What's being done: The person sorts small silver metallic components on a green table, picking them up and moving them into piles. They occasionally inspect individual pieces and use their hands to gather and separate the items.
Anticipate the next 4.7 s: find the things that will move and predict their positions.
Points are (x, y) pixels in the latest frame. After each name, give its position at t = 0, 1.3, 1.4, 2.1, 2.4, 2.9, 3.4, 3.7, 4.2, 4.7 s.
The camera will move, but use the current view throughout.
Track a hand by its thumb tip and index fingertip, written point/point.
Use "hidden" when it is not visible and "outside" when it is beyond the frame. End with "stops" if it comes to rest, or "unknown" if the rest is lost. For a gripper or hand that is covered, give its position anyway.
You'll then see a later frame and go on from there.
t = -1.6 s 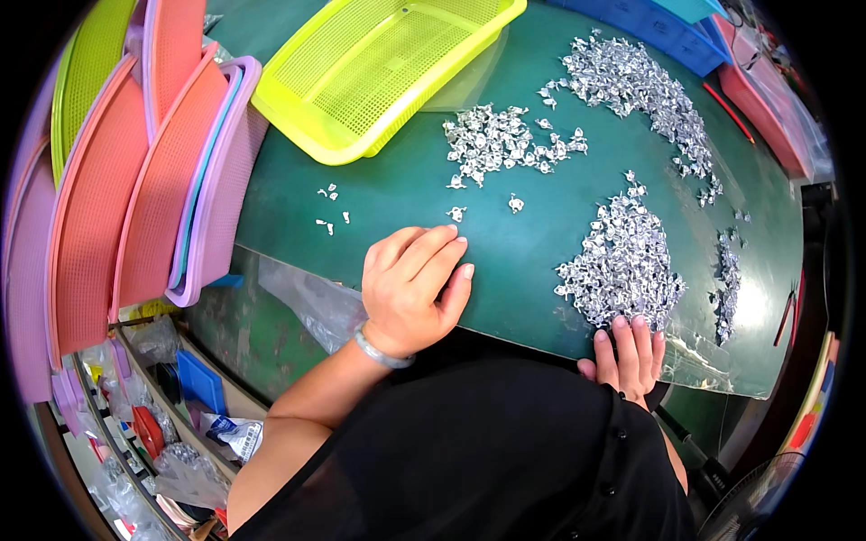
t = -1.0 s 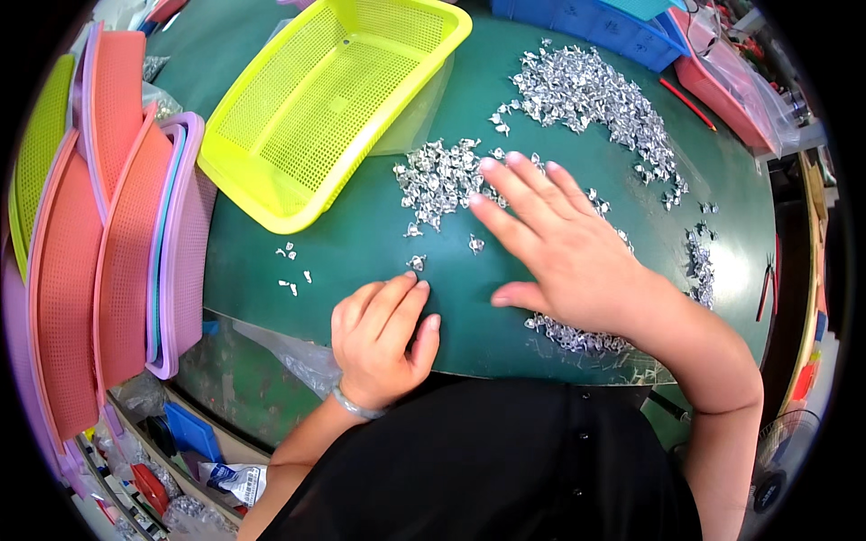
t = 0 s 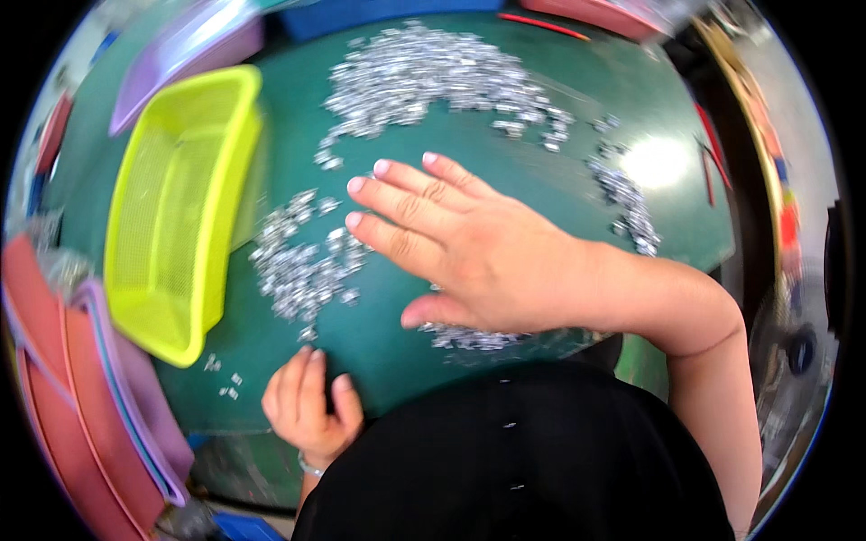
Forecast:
small silver metal component: hidden (584, 162) (581, 158) (475, 399) (444, 437) (416, 447) (413, 437) (424, 421) (568, 346) (657, 230)
left hand: (337, 377)/(315, 353) (306, 375)/(300, 354) (309, 375)/(302, 355) (431, 405)/(431, 387) (435, 444)/(439, 443) (411, 455)/(421, 451) (404, 441)/(410, 443) (420, 429)/(420, 433) (521, 371)/(521, 373) (374, 353)/(374, 330)
right hand: (418, 309)/(374, 220) (600, 168)/(606, 164) (593, 164)/(598, 162) (495, 391)/(476, 388) (456, 445)/(441, 443) (429, 453)/(417, 446) (424, 444)/(416, 439) (436, 432)/(424, 426) (580, 345)/(578, 342) (661, 234)/(663, 234)

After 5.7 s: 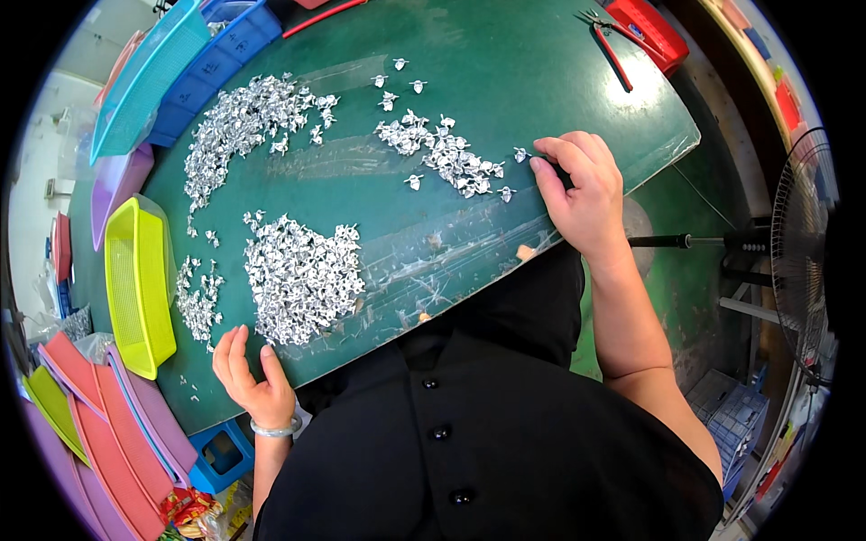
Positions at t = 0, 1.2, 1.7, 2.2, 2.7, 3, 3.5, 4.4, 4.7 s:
small silver metal component: (520, 154) (519, 155) hidden hidden hidden (525, 157) (525, 157) (526, 163) (550, 141)
right hand: (540, 161)/(543, 150) (527, 154)/(529, 141) (471, 177)/(462, 161) (434, 162)/(421, 149) (451, 133)/(432, 118) (545, 131)/(530, 114) (546, 178)/(535, 145) (547, 164)/(545, 152) (564, 145)/(560, 139)

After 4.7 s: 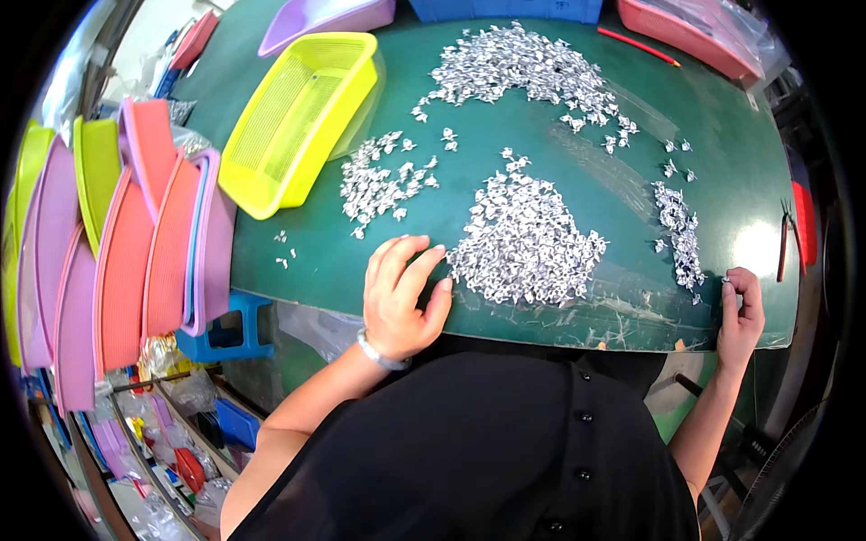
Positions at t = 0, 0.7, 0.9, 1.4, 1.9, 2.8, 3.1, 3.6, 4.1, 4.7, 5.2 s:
small silver metal component: (727, 279) (477, 370) (431, 369) (366, 364) (368, 360) (372, 363) (377, 366) (378, 352) (385, 336) (369, 342) (323, 330)
left hand: (438, 280)/(440, 252) (475, 366)/(474, 361) (424, 368)/(428, 365) (361, 359)/(372, 360) (366, 360)/(368, 361) (375, 365)/(368, 367) (373, 359)/(370, 367) (377, 353)/(375, 354) (380, 336)/(388, 339) (365, 335)/(373, 331) (325, 331)/(328, 319)
right hand: (730, 287)/(730, 281) (494, 368)/(494, 369) (441, 365)/(444, 360) (378, 366)/(376, 360) (377, 360)/(376, 355) (381, 359)/(382, 354) (383, 359)/(381, 355) (388, 351)/(384, 347) (398, 342)/(402, 335) (382, 342)/(389, 344) (336, 326)/(339, 329)

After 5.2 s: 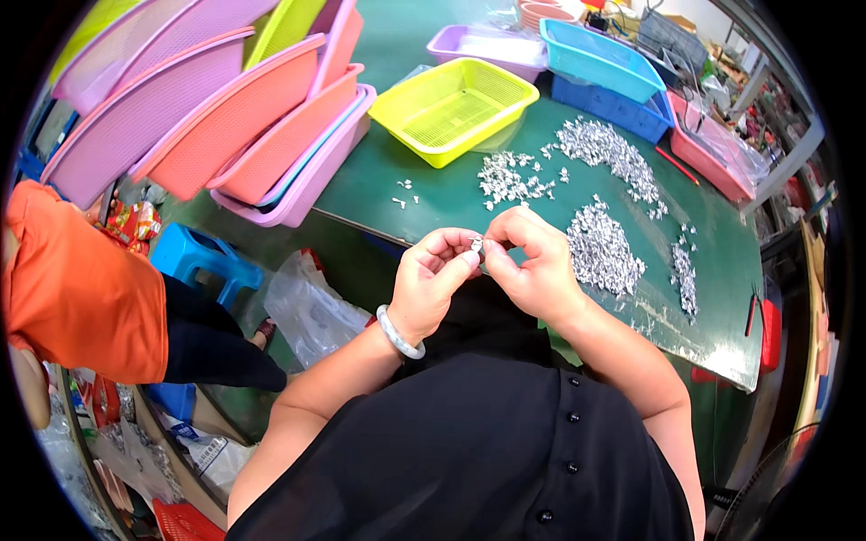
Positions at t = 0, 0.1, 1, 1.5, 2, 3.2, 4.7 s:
small silver metal component: (478, 245) (468, 238) (458, 232) (485, 278) (514, 266) (498, 240) (501, 263)
small silver metal component: hidden hidden hidden hidden hidden (269, 169) (432, 183)
left hand: (470, 250)/(477, 242) (461, 248)/(465, 237) (449, 244)/(456, 231) (477, 286)/(485, 275) (483, 220)/(474, 205) (263, 180)/(258, 161) (409, 203)/(417, 174)
right hand: (489, 245)/(496, 247) (480, 241)/(487, 240) (481, 240)/(472, 229) (498, 280)/(502, 275) (523, 266)/(526, 262) (509, 237)/(509, 237) (513, 261)/(513, 259)

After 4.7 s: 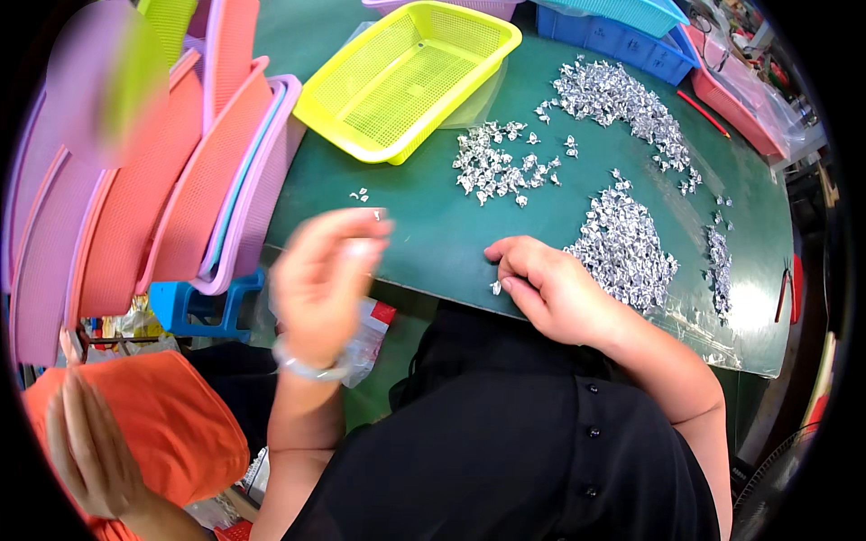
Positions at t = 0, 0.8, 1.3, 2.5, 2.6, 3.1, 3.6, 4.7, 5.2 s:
small silver metal component: (495, 287) (515, 292) (524, 291) (528, 290) (528, 291) (516, 275) (481, 318) (451, 340) (432, 347)
small silver metal component: hidden hidden hidden (461, 144) (461, 144) (488, 212) (453, 247) (412, 266) (309, 283)
left hand: (351, 254)/(353, 209) (470, 174)/(481, 160) (478, 165)/(476, 150) (464, 160)/(458, 165) (462, 160)/(457, 165) (475, 215)/(473, 211) (437, 257)/(440, 239) (401, 272)/(409, 246) (300, 293)/(305, 265)
right hand: (511, 283)/(512, 280) (531, 290)/(528, 283) (541, 290)/(533, 278) (542, 290)/(542, 279) (543, 290)/(542, 279) (529, 268)/(533, 262) (496, 312)/(498, 309) (465, 331)/(462, 326) (446, 336)/(441, 337)

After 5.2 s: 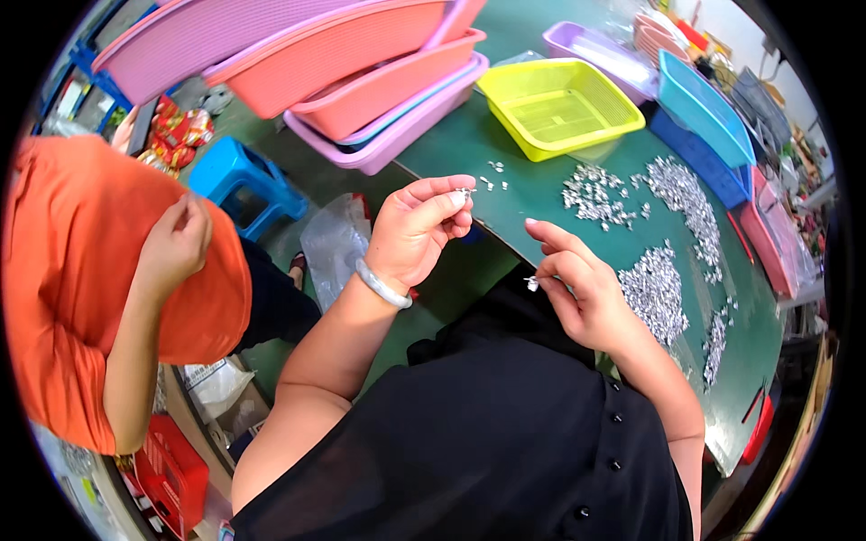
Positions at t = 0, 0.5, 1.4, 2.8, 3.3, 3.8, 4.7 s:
small silver metal component: (532, 283) (522, 287) (528, 287) (541, 284) (595, 230) (602, 227) (595, 269)
small silver metal component: (465, 193) (362, 172) (327, 157) (339, 153) (328, 155) hidden hidden
left hand: (454, 196)/(470, 180) (351, 178)/(352, 170) (314, 165)/(311, 159) (326, 158)/(319, 154) (317, 162)/(317, 153) (346, 202)/(345, 195) (322, 142)/(352, 130)
right hand: (543, 280)/(547, 275) (535, 279)/(534, 277) (542, 281)/(541, 279) (556, 276)/(556, 277) (605, 229)/(601, 225) (611, 230)/(610, 225) (605, 272)/(605, 267)

